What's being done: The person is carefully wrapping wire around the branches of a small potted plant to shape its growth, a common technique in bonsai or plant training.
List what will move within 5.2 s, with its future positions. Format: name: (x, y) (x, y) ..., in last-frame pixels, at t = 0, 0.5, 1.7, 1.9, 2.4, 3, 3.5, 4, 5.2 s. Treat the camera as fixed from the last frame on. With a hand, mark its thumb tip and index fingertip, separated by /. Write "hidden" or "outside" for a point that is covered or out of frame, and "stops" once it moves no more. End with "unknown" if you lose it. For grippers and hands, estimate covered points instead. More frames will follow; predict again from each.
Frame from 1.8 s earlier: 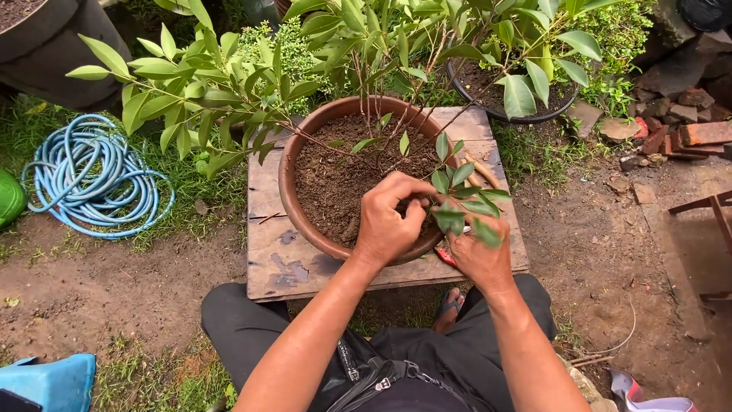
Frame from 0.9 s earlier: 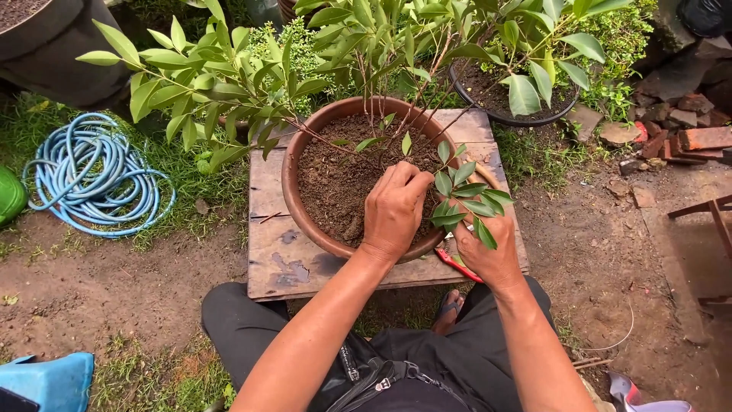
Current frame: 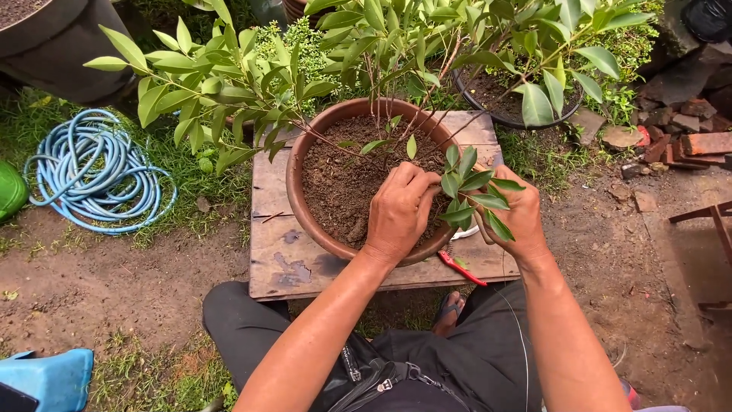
left hand: (433, 186)/(439, 186) (434, 193)/(441, 183) (433, 196)/(440, 193) (439, 195)/(445, 183) (453, 207)/(447, 175) (448, 211)/(440, 170) (443, 214)/(436, 173) stops
right hand: (462, 188)/(469, 194) (458, 190)/(463, 194) (473, 197)/(466, 190) (470, 199)/(462, 190) (476, 201)/(455, 183) (454, 190)/(450, 181) (465, 203)/(461, 191) (468, 206)/(462, 188) (455, 208)/(449, 197)

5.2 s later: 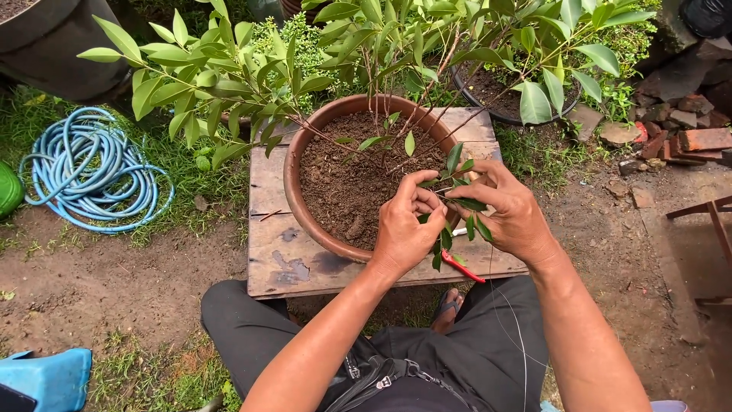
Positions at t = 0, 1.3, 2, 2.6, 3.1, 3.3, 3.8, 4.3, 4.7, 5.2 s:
thin silver wire: (514, 314) (512, 314) (513, 315) (514, 319) (514, 320) (515, 321) (529, 352) (532, 399) (531, 388) (530, 387)
thin branch with dark green leaves: (455, 200) (455, 199) (453, 201) (450, 210) (446, 214) (445, 215) (445, 210) stops
left hand: (438, 212)/(435, 173) (436, 212)/(444, 181) (438, 207)/(445, 185) (432, 195)/(443, 187) (429, 195)/(440, 184) (429, 195)/(440, 183) (430, 195)/(438, 180) stops
right hand: (453, 205)/(447, 194) (488, 195)/(458, 180) (463, 185)/(460, 178) (457, 194)/(450, 192) (453, 205)/(447, 206) (456, 215)/(450, 215) (464, 226)/(448, 216) (458, 226)/(448, 223) (463, 220)/(451, 210) (455, 220)/(445, 211)

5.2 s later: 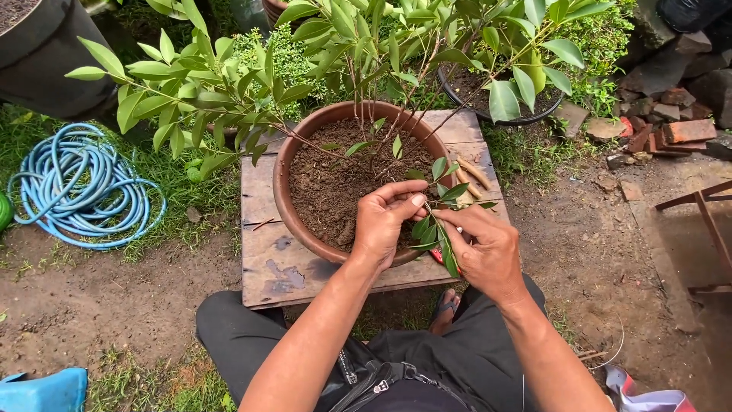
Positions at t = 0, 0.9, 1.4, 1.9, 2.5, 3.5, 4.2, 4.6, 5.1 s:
thin silver wire: (524, 383) (522, 379) (604, 363) (607, 364) (514, 326) (511, 320) stops
left hand: (423, 197)/(421, 180) (416, 193)/(416, 184) (421, 193)/(417, 184) (423, 191)/(418, 182) (426, 196)/(417, 187) (429, 195)/(414, 189) stops
right hand: (444, 221)/(433, 213) (448, 222)/(434, 219) (437, 226)/(431, 211) (447, 219)/(433, 207) (444, 201)/(441, 200) (447, 194)/(438, 188) (459, 221)/(451, 195) (456, 191)/(445, 193) (456, 206)/(451, 200)

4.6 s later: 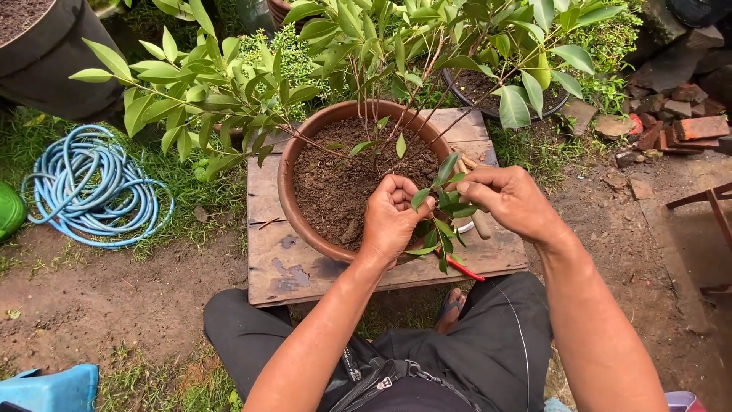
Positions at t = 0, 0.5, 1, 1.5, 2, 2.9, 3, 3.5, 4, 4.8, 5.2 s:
thin silver wire: (516, 318) (515, 318) (520, 349) (522, 371) (450, 210) (448, 216) (450, 213) (614, 362) stops
left hand: (433, 199)/(414, 191) (433, 196)/(416, 190) (434, 197)/(417, 191) (434, 195)/(416, 190) (434, 197)/(418, 192) (434, 201)/(418, 192) (435, 201)/(419, 192) (436, 199)/(419, 189) (426, 214)/(419, 184) (428, 203)/(422, 194) (433, 211)/(435, 198)
right hand: (459, 189)/(448, 191) (458, 204)/(454, 198) (442, 226)/(440, 225) (454, 215)/(453, 214) (458, 218)/(454, 210) (454, 218)/(453, 214) (455, 216)/(455, 212) (441, 234)/(440, 229) (447, 224)/(448, 221) (451, 221)/(449, 218) (452, 217)/(451, 217)

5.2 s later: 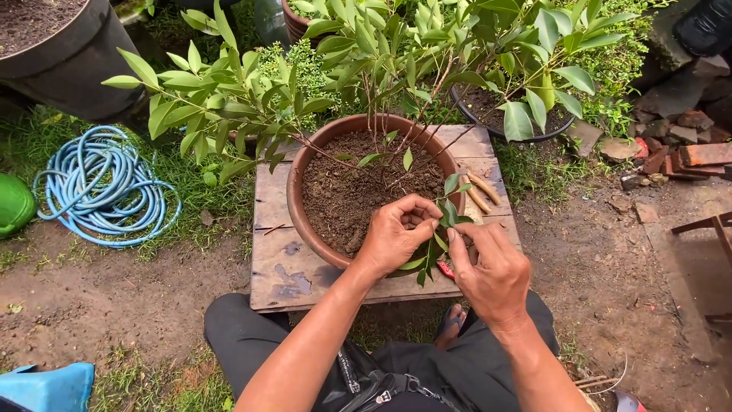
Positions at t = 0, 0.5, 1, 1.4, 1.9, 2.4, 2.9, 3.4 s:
thin silver wire: (618, 382) (620, 382) (617, 383) (618, 382) (613, 381) (610, 382) (515, 328) (515, 325)
right hand: (454, 231)/(454, 231) (455, 231)/(453, 231) (454, 234)/(452, 234) (455, 232)/(453, 232) (449, 233)/(447, 232) (443, 241)/(440, 240) stops

